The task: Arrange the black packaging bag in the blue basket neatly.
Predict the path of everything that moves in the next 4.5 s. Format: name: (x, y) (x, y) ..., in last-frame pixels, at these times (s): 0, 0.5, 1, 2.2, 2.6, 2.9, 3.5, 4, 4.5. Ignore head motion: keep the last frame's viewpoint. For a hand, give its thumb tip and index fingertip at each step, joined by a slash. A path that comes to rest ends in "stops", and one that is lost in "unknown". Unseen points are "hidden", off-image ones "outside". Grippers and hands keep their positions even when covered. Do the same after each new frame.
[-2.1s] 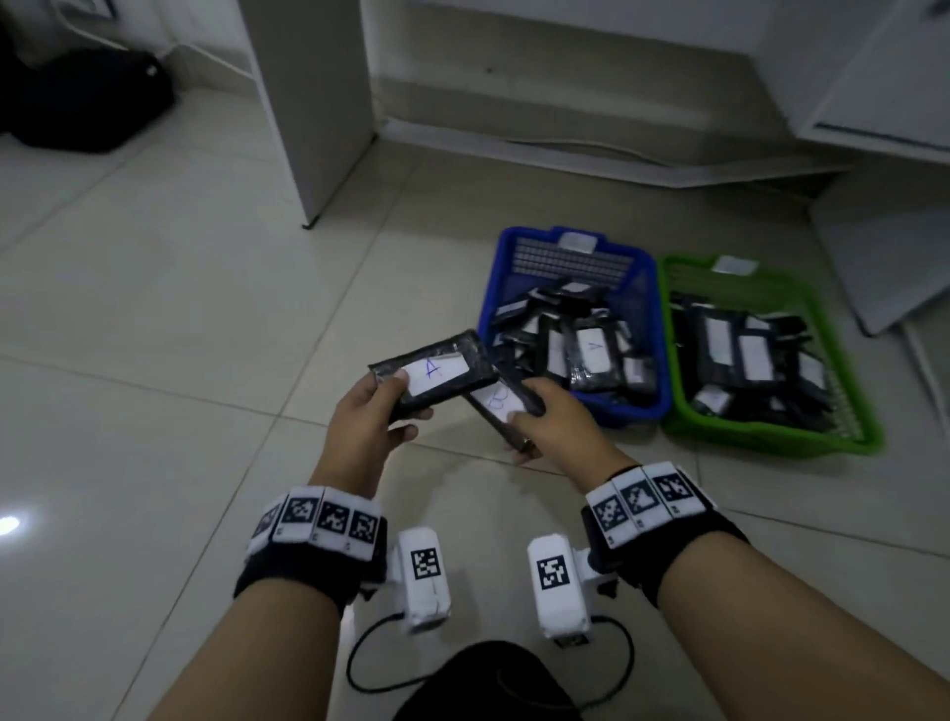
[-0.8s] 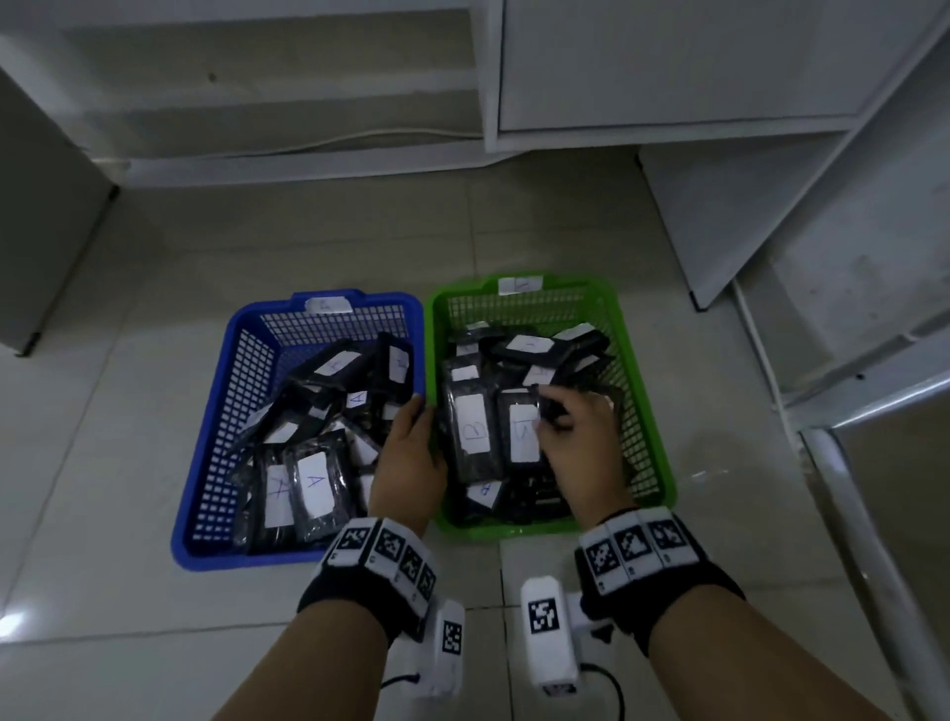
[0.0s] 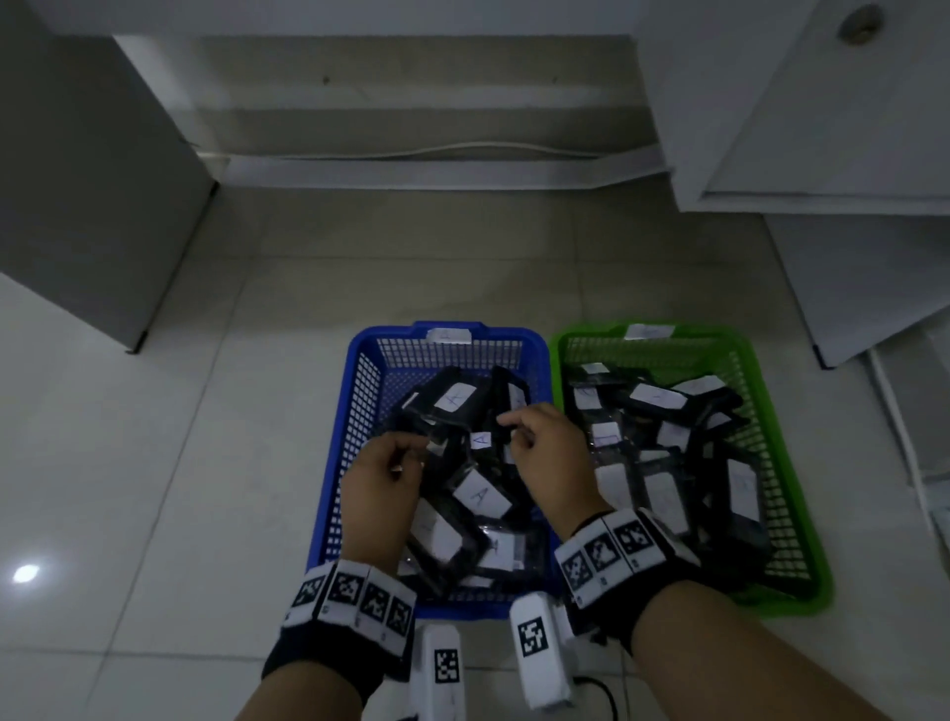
black bag labeled A: (454, 397) (448, 396) (448, 393) (483, 371) (430, 364) (432, 362) (429, 377) stops
left hand: (404, 455)/(420, 444) (395, 413)/(391, 399) (435, 399)/(412, 394) (403, 442)/(406, 395) (403, 404)/(403, 359) (410, 397)/(416, 356) (407, 397)/(412, 363) (411, 422)/(412, 372) (410, 417)/(407, 375)
right hand: (512, 429)/(495, 416) (479, 420)/(455, 408) (479, 420)/(457, 416) (502, 356)/(510, 346) (456, 369)/(453, 363) (466, 365)/(455, 362) (450, 397)/(453, 383) (442, 422)/(442, 414) (443, 436)/(434, 437)

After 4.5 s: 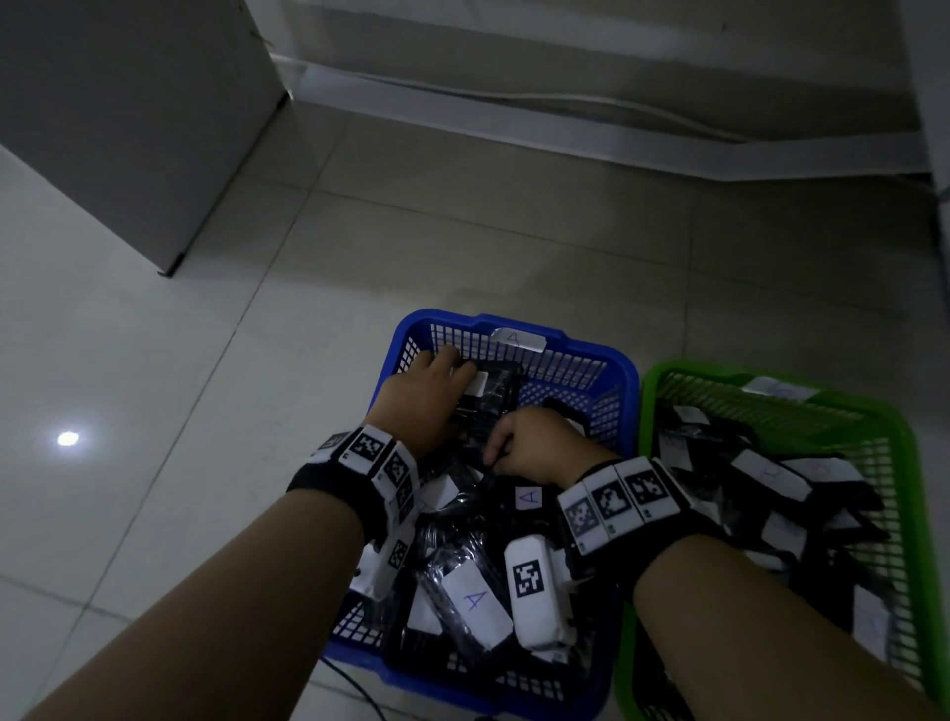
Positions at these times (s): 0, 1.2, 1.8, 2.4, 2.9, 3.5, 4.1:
black bag labeled A: (484, 384) (457, 387) (457, 387) (457, 387) (453, 402) (463, 403) (433, 400)
black bags labeled A, stacked: hidden (525, 405) (530, 418) (531, 424) (530, 411) (531, 419) (532, 427)
left hand: (458, 425)/(465, 373) (496, 483)/(488, 445) (473, 454)/(486, 442) (409, 446)/(416, 410) (421, 423)/(427, 415) (443, 407)/(430, 349) (410, 387)/(406, 375)
right hand: (496, 463)/(484, 460) (518, 441)/(531, 408) (546, 440)/(537, 412) (533, 451)/(519, 440) (517, 431)/(510, 420) (494, 422)/(478, 398) (534, 443)/(544, 401)

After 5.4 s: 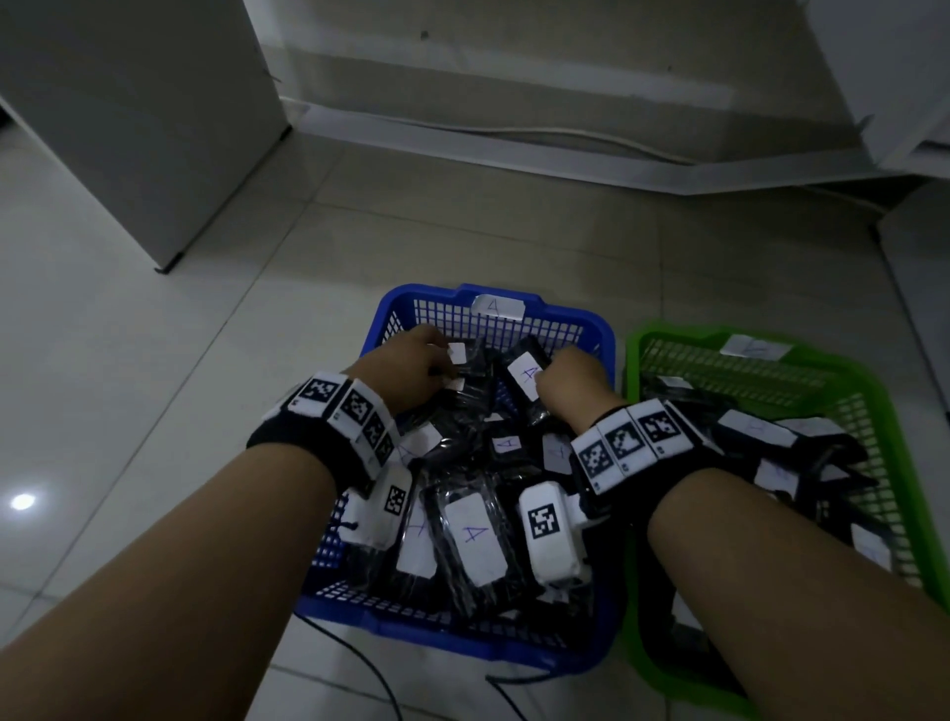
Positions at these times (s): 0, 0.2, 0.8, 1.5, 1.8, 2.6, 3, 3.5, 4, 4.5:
black bags labeled A, stacked: (525, 373) (528, 372) (517, 384) (504, 368) (526, 407) (480, 367) (481, 391) (451, 335) (451, 339) (436, 327)
left hand: (450, 381)/(454, 375) (466, 406)/(466, 400) (431, 385)/(423, 384) (441, 372)/(436, 368) (449, 446)/(442, 409) (455, 312)/(461, 336) (458, 344)/(425, 319) (432, 365)/(436, 354) (412, 365)/(430, 356) (417, 360)/(434, 346)
right hand: (548, 376)/(551, 382) (552, 371)/(559, 352) (517, 380)/(512, 393) (486, 360)/(487, 359) (504, 391)/(506, 403) (509, 320)/(492, 339) (450, 407)/(458, 360) (468, 336)/(478, 329) (466, 383)/(480, 323) (466, 354)/(470, 329)

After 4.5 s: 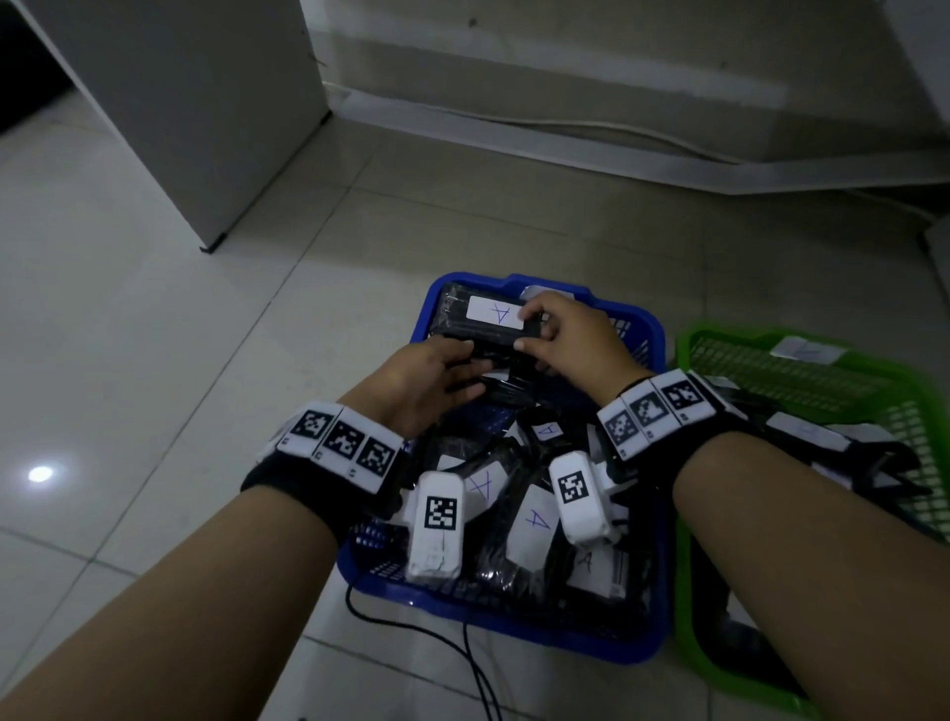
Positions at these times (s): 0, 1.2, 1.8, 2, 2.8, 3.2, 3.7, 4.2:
black bag with small A label: (548, 431) (530, 411) (563, 392) (520, 381) (581, 388) (653, 366) (659, 372) (683, 380)
black bag with white label: hidden (441, 481) (448, 429) (473, 389) hidden hidden hidden hidden
left hand: (471, 347)/(486, 335) (448, 468)/(451, 393) (474, 410)/(434, 346) (459, 365)/(448, 313) (516, 504)/(501, 426) (582, 429)/(601, 408) (566, 428)/(576, 394) (603, 449)/(579, 446)
right hand: (516, 345)/(520, 320) (547, 415)/(541, 395) (587, 405)/(561, 380) (539, 393)/(506, 364) (574, 389)/(563, 391) (657, 361)/(644, 364) (658, 366)/(644, 370) (687, 372)/(673, 379)

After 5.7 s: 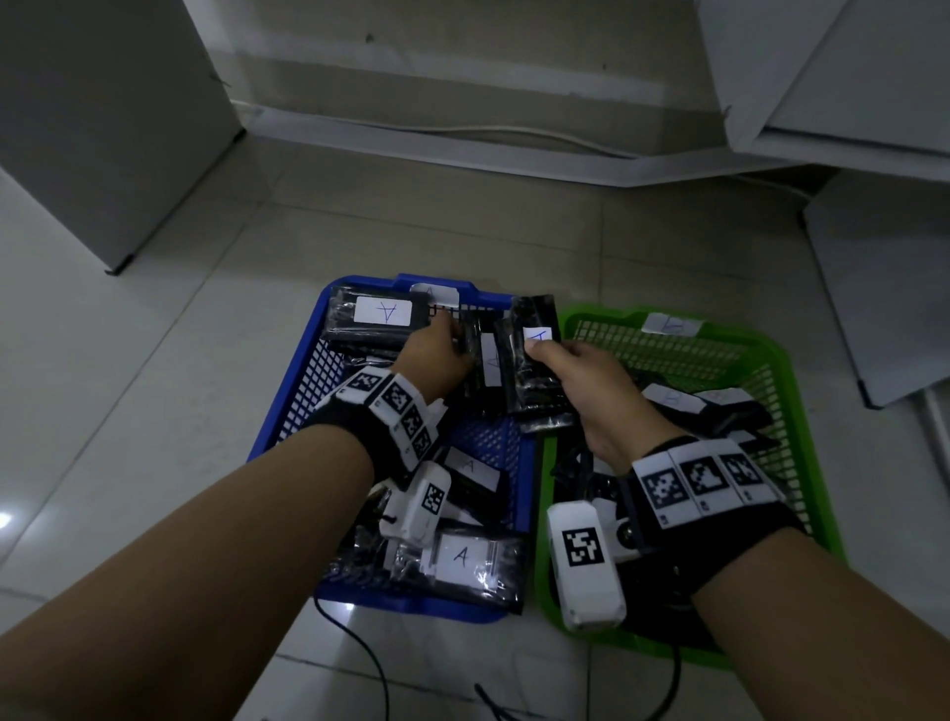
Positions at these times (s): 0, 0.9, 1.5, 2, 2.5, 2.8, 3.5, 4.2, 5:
black bag with small A label: (536, 352) (536, 354) (480, 348) (494, 362) (496, 358) (494, 359) (478, 369) (385, 386) (381, 402)
black bag labeled A: hidden hidden hidden hidden hidden hidden hidden (264, 400) (261, 374)
slim black bag with white label: hidden hidden (418, 422) (424, 415) (417, 417) (390, 396) (313, 418) (207, 449) (231, 421)
left hand: (474, 352)/(456, 339) (442, 404)/(452, 398) (370, 372)/(365, 344) (421, 452)/(434, 440) (416, 405)/(417, 408) (388, 389)/(381, 394) (361, 396)/(355, 383) (234, 412)/(230, 434) (247, 397)/(263, 417)
right hand: (528, 338)/(519, 344) (528, 341)/(519, 349) (469, 342)/(468, 343) (483, 357)/(478, 360) (486, 351)/(482, 356) (483, 352)/(480, 359) (462, 365)/(457, 364) (366, 395)/(382, 356) (369, 400)/(376, 386)

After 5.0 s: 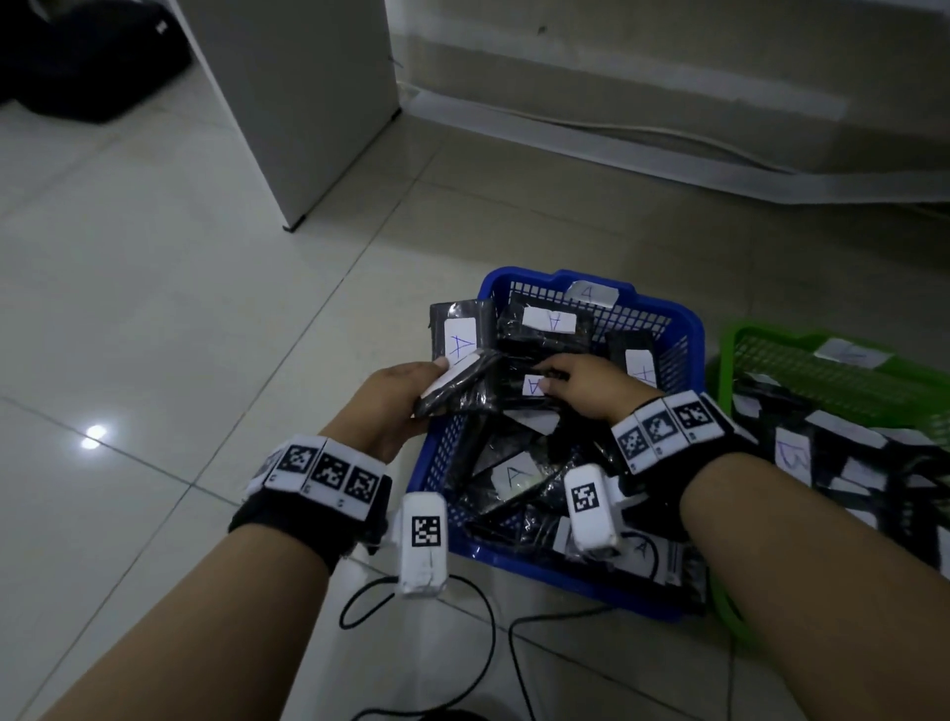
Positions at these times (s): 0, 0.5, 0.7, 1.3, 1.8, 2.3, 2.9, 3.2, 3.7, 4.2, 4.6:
black bags labeled A, stacked: (548, 323) (548, 323) (548, 323) (548, 323) (548, 323) (548, 323) (548, 323) (571, 321) (563, 321) (545, 331) (545, 331)
black bag labeled A: (462, 342) (478, 344) (484, 347) (574, 380) (619, 375) (659, 404) (657, 396) (656, 394) (646, 387) (641, 376) (641, 376)
slim black bag with white label: (456, 381) (471, 382) (475, 387) (542, 373) hidden hidden hidden hidden hidden hidden hidden
black bag with white label: hidden hidden hidden hidden hidden hidden hidden hidden hidden (492, 395) (434, 430)
left hand: (448, 361)/(457, 381) (462, 359)/(467, 376) (466, 361)/(468, 375) (529, 359)/(524, 367) (527, 384)/(516, 403) (538, 419)/(545, 392) (568, 409)/(577, 369) (548, 359)/(564, 310) (543, 353)/(547, 312) (497, 389)/(476, 375) (431, 427)/(430, 400)
right hand: (537, 382)/(536, 369) (535, 387)/(542, 376) (531, 403)/(542, 396) (600, 362)/(579, 357) (616, 384)/(617, 369) (660, 411)/(656, 391) (661, 402)/(661, 385) (658, 400)/(662, 383) (648, 395)/(655, 378) (564, 421)/(568, 406) (541, 453)/(527, 430)

